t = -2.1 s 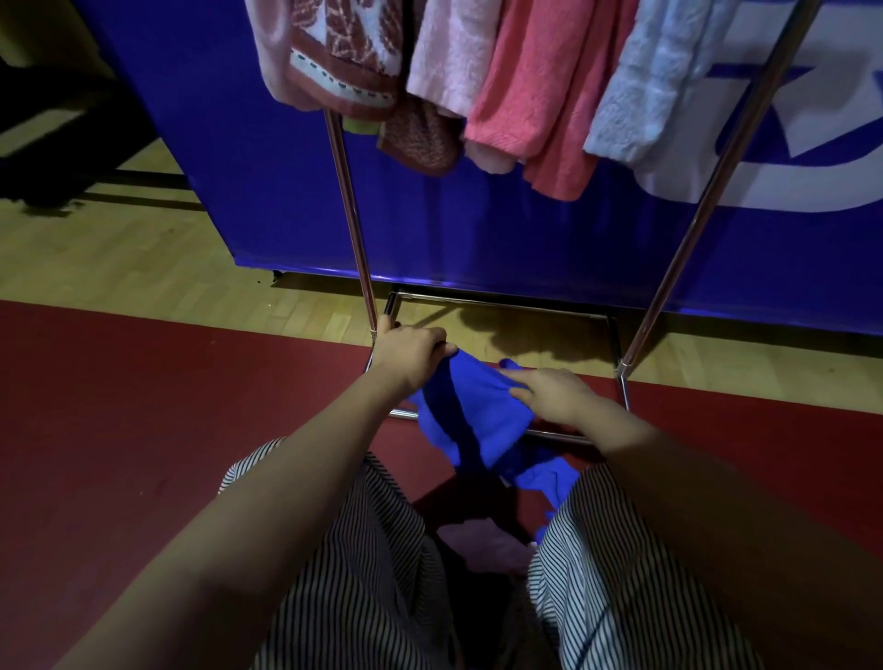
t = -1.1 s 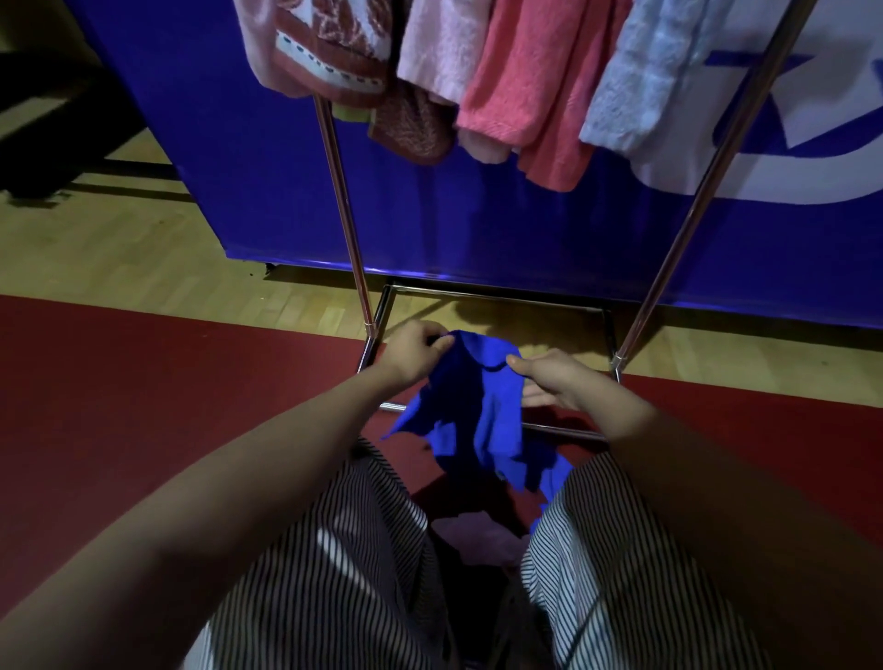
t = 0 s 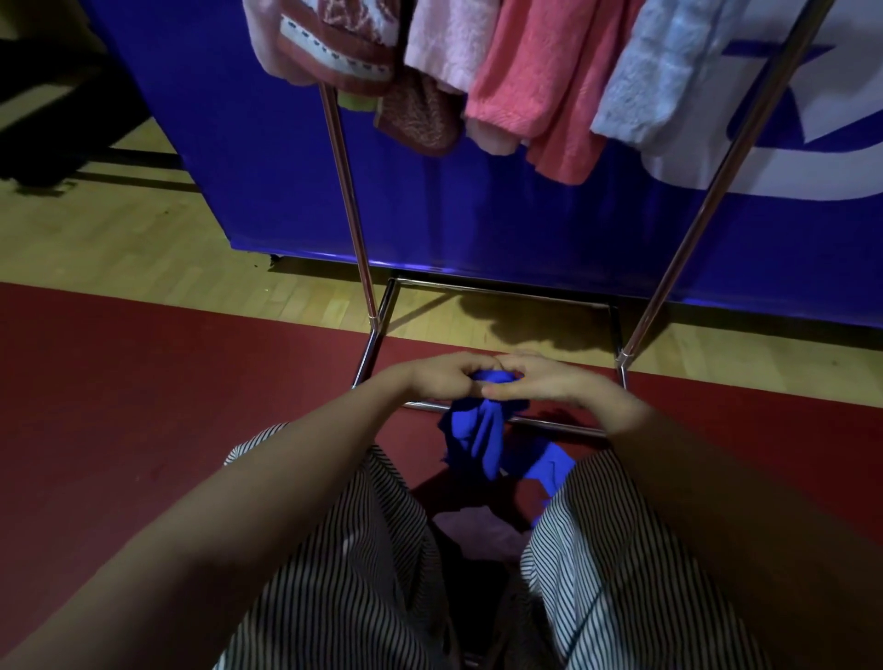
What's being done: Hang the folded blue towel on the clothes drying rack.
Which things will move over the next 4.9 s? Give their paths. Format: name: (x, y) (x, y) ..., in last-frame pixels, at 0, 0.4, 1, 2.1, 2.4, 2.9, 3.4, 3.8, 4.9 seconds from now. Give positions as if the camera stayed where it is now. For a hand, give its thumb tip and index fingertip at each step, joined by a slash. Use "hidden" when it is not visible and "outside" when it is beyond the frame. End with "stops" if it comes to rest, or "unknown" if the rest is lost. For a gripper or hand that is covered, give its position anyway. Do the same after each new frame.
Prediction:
blue towel: (480, 423) (483, 423) (505, 418) (478, 412) (495, 411) (491, 370) (473, 402) (481, 387) (484, 350)
left hand: (489, 389)/(499, 391) (478, 363)/(500, 360) (488, 384)/(482, 377) (463, 353)/(449, 365) (442, 361)/(444, 359) (434, 320)/(443, 324) (486, 342)/(484, 352) (487, 348)/(486, 347) (487, 282)/(497, 284)
right hand: (471, 391)/(488, 392) (503, 373)/(502, 381) (508, 362)/(517, 363) (535, 370)/(536, 376) (540, 365)/(538, 360) (531, 337)/(535, 346) (493, 345)/(492, 347) (500, 364)/(477, 351) (473, 368)/(466, 359)

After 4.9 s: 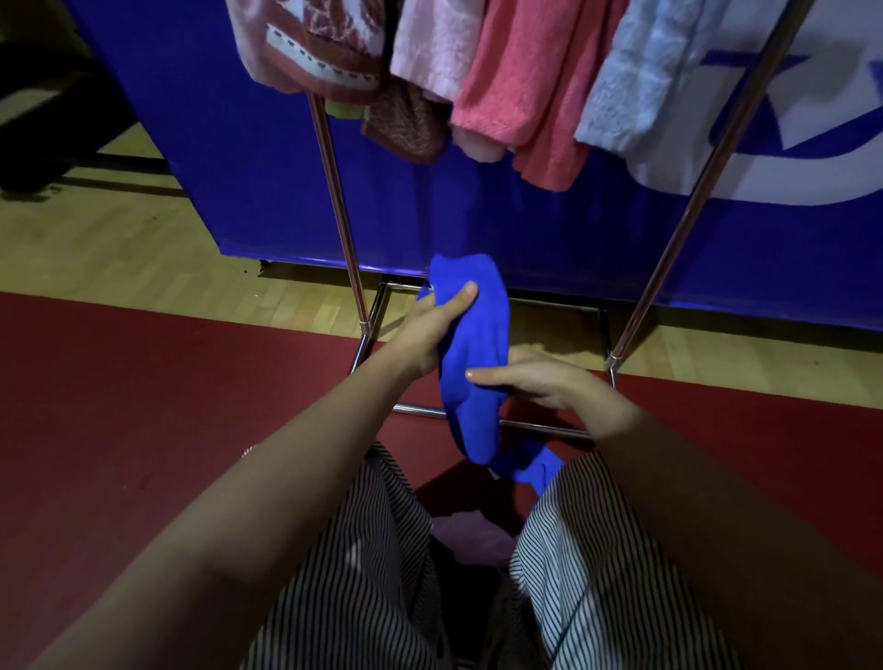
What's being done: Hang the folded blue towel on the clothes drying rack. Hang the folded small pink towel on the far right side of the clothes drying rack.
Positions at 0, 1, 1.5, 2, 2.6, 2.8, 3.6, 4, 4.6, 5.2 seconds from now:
blue towel: (472, 355) (517, 316) (626, 155) outside outside outside outside stops
small pink towel: (473, 536) (473, 536) (473, 536) (473, 536) (473, 536) (473, 536) (473, 536) (473, 536) (473, 536) (494, 540)
left hand: (475, 287)/(485, 290) (590, 228)/(574, 284) outside outside outside outside outside (520, 235)/(513, 241) (484, 482)/(479, 474) (470, 512)/(459, 508)
right hand: (462, 373)/(455, 364) (557, 259)/(546, 267) outside outside outside outside outside (585, 288)/(607, 254) (503, 465)/(513, 465) (492, 507)/(499, 506)

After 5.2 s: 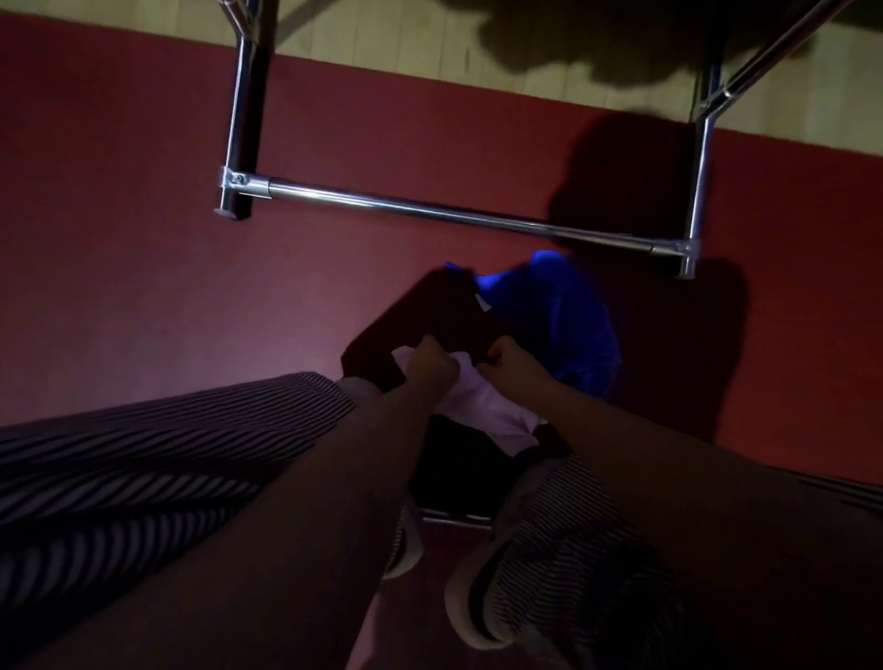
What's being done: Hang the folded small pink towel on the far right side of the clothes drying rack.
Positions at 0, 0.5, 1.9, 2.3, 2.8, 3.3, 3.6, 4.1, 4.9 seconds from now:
small pink towel: (476, 401) (487, 404) (534, 381) (439, 452) (434, 477) hidden (514, 365) (668, 473) (475, 417)
left hand: (445, 359)/(430, 349) (476, 344)/(484, 339) (569, 110)/(506, 241) (532, 248)/(488, 262) (417, 321)/(456, 267) outside (442, 78)/(417, 89) (604, 227)/outside (531, 49)/(425, 213)
right hand: (476, 364)/(486, 356) (472, 349)/(475, 287) (624, 112)/(595, 126) outside/(496, 186) (544, 339)/(518, 116) outside (707, 24)/(676, 57) (591, 65)/(547, 61) (588, 111)/(594, 175)

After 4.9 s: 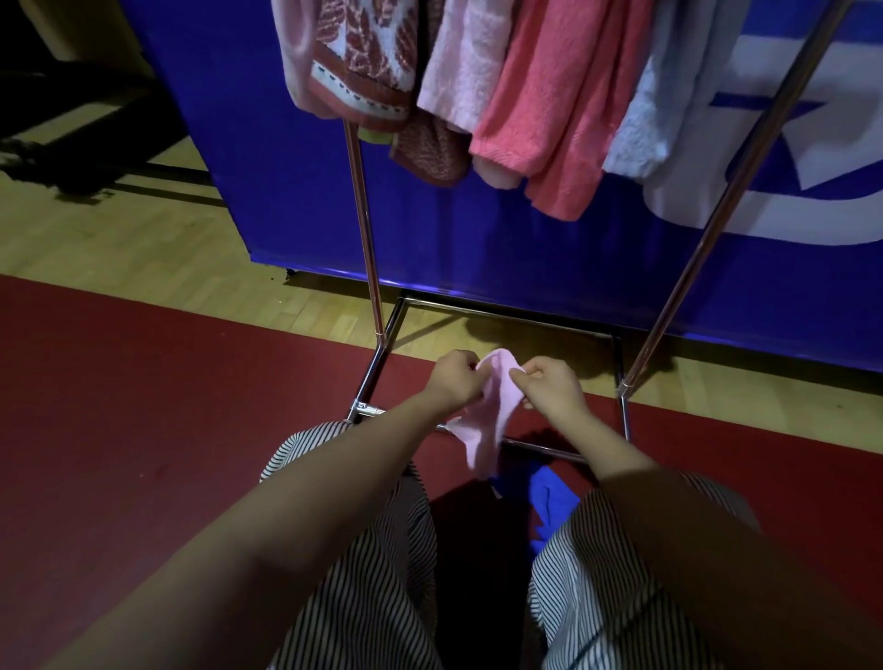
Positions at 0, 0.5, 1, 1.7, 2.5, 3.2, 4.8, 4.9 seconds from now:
small pink towel: (487, 410) (489, 427) (475, 394) (473, 396) (502, 442) (629, 273) outside outside
left hand: (498, 360)/(478, 384) (508, 365)/(502, 388) (505, 357)/(497, 362) (427, 314)/(434, 323) (514, 388)/(503, 412) (668, 195)/(675, 217) outside outside
right hand: (512, 371)/(516, 384) (508, 359)/(500, 379) (496, 382)/(510, 349) (470, 413)/(464, 411) (496, 422)/(490, 430) (703, 239)/(677, 244) outside outside

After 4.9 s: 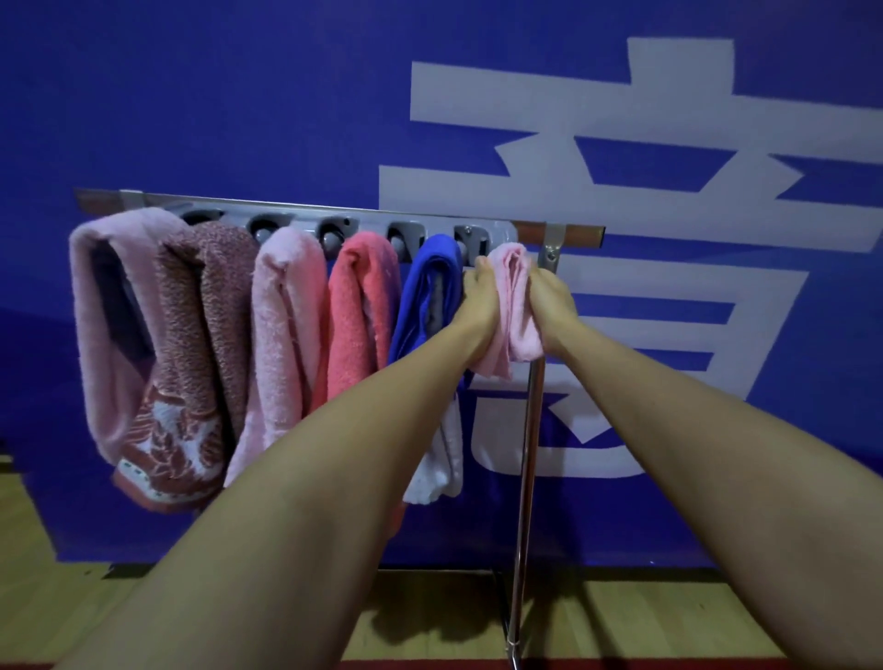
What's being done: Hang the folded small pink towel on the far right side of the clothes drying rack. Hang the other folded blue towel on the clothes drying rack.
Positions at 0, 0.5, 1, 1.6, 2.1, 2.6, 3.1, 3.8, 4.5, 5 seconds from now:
left hand: (486, 255)/(497, 274) (475, 336)/(468, 335) (437, 556)/(466, 586) outside unknown
right hand: (524, 258)/(506, 285) (528, 335)/(537, 342) (459, 583)/(478, 658) outside outside outside outside outside outside outside

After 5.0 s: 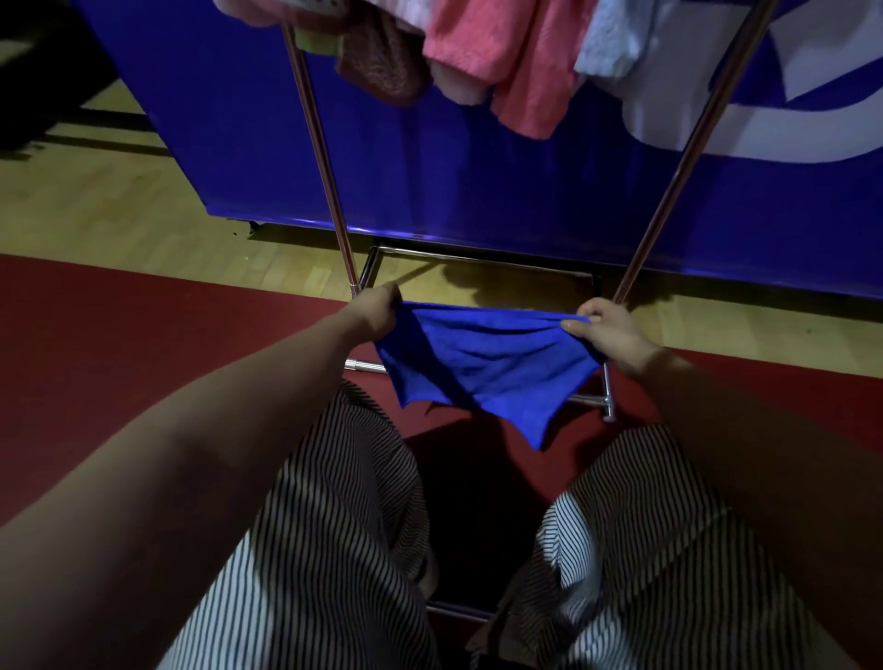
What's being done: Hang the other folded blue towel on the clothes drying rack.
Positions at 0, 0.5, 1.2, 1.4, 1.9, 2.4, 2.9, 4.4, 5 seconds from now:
blue towel with white tag: (487, 359) (493, 382) (510, 380) (495, 383) (482, 380) (481, 382) (477, 381) (487, 377) (491, 363)
left hand: (389, 306)/(395, 298) (449, 292)/(450, 300) (517, 344)/(513, 341) (488, 334)/(494, 343) (473, 324)/(483, 315) (457, 324)/(462, 315) (456, 344)/(453, 333) (463, 329)/(456, 323) (461, 315)/(461, 309)
right hand: (563, 324)/(580, 323) (537, 318)/(546, 333) (525, 318)/(507, 333) (528, 326)/(519, 346) (505, 355)/(514, 354) (501, 357)/(506, 355) (520, 384)/(531, 376) (542, 342)/(557, 338) (541, 341)/(558, 334)

